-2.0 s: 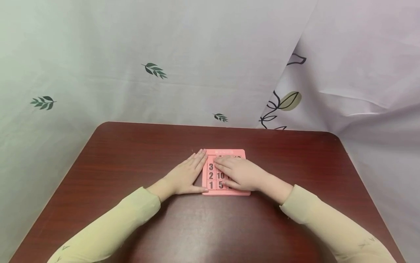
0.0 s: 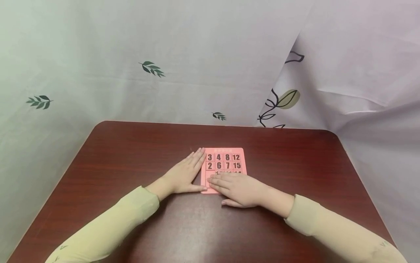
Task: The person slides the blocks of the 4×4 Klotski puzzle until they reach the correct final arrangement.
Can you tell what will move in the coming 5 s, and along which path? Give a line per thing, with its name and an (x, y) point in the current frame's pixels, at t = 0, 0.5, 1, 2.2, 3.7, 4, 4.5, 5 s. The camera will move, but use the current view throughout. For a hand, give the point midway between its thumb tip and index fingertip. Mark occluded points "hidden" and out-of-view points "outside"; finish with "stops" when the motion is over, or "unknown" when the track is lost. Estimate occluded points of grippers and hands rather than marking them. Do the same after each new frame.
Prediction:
pink number 5 tile: (219, 184) (219, 184) (216, 183) (210, 183) stops
pink number 14 tile: hidden hidden (238, 174) (238, 174) (238, 177) (238, 183) stops
pink number 15 tile: (237, 166) (237, 166) (237, 166) (237, 166) (237, 166) (237, 166) (237, 166) (238, 174)
right hand: (212, 195) (215, 187) (219, 195) (222, 196) (241, 191) (243, 198) (237, 180) (238, 188)

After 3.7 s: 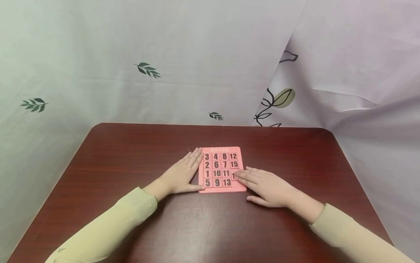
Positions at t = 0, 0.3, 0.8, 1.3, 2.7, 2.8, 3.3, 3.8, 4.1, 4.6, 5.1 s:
pink number 4 tile: (215, 156) (215, 156) (215, 156) (215, 156) (215, 156) (215, 156) (215, 156) (215, 156) (215, 156) (215, 156) (225, 156)
pink number 8 tile: (224, 156) (224, 156) (224, 156) (224, 156) (225, 156) (224, 156) (225, 156) (230, 156) (233, 155) hidden hidden
pink number 15 tile: (234, 164) (234, 164) (234, 165) (235, 173) (235, 173) (235, 173) (235, 173) (235, 173) (235, 173) hidden hidden
right hand: (239, 190) (241, 197) (234, 180) (236, 187) (224, 170) (222, 169) (228, 168) (226, 166) (230, 166) (212, 168) (222, 168)

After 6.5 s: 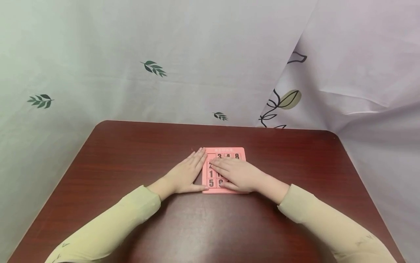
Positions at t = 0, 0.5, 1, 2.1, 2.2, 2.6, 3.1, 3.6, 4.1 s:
pink number 1 tile: (211, 175) (211, 175) (211, 174) (211, 165) stops
pink number 5 tile: (211, 183) (211, 183) (211, 183) (211, 174) stops
pink number 9 tile: (221, 183) (221, 183) hidden hidden hidden (221, 183) (212, 183) stops
pink number 13 tile: (231, 183) (231, 183) hidden hidden hidden hidden hidden (230, 183) (222, 183)
right hand: (213, 176) (211, 168) (212, 185) (211, 188) (211, 186) (221, 195) (214, 197) (232, 195) (226, 199)

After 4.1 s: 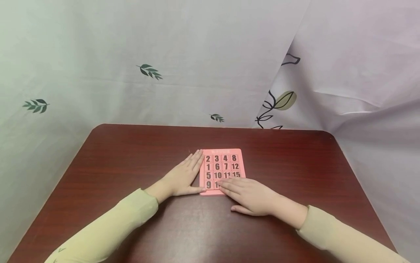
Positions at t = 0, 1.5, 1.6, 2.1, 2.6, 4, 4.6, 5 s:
pink number 8 tile: (234, 158) (234, 158) (234, 158) (234, 158) (234, 158) (236, 166) stops
pink number 12 tile: (235, 167) (235, 167) (235, 167) (235, 167) (236, 172) (237, 176) stops
pink number 15 tile: (236, 175) (236, 175) (237, 177) (237, 184) stops
right hand: (223, 200) (239, 191) (239, 193) (238, 192) (236, 186) (232, 176) (225, 172) (226, 170)

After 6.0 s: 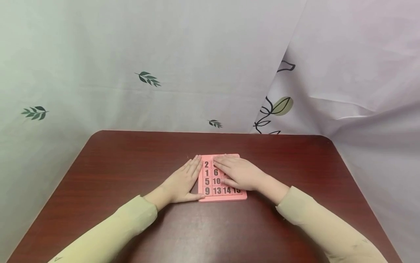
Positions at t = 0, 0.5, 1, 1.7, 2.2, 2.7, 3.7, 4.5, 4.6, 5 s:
pink number 2 tile: (206, 164) (206, 164) (207, 165) (215, 164) stops
pink number 5 tile: (207, 182) (207, 182) (207, 182) (207, 182) (207, 182) (207, 182) (207, 173) stops
pink number 9 tile: (207, 191) (207, 191) (207, 191) (207, 191) (207, 191) (207, 191) (207, 191) (207, 184) stops
right hand: (215, 173) (222, 171) (207, 174) (213, 173) (209, 184) (207, 176) (207, 185) (209, 201) (208, 198) (214, 201)

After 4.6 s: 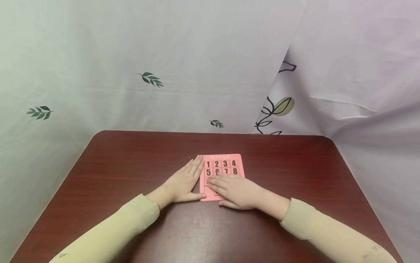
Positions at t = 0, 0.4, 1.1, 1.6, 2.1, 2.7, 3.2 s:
pink number 13 tile: (218, 191) (218, 190) (209, 190) stops
pink number 14 tile: hidden hidden hidden (228, 190) (219, 190) stops
pink number 15 tile: hidden hidden hidden hidden hidden (238, 190) (228, 190)
right hand: (210, 197) (215, 200) (214, 206) (230, 206) (224, 206) (242, 204) (233, 205)

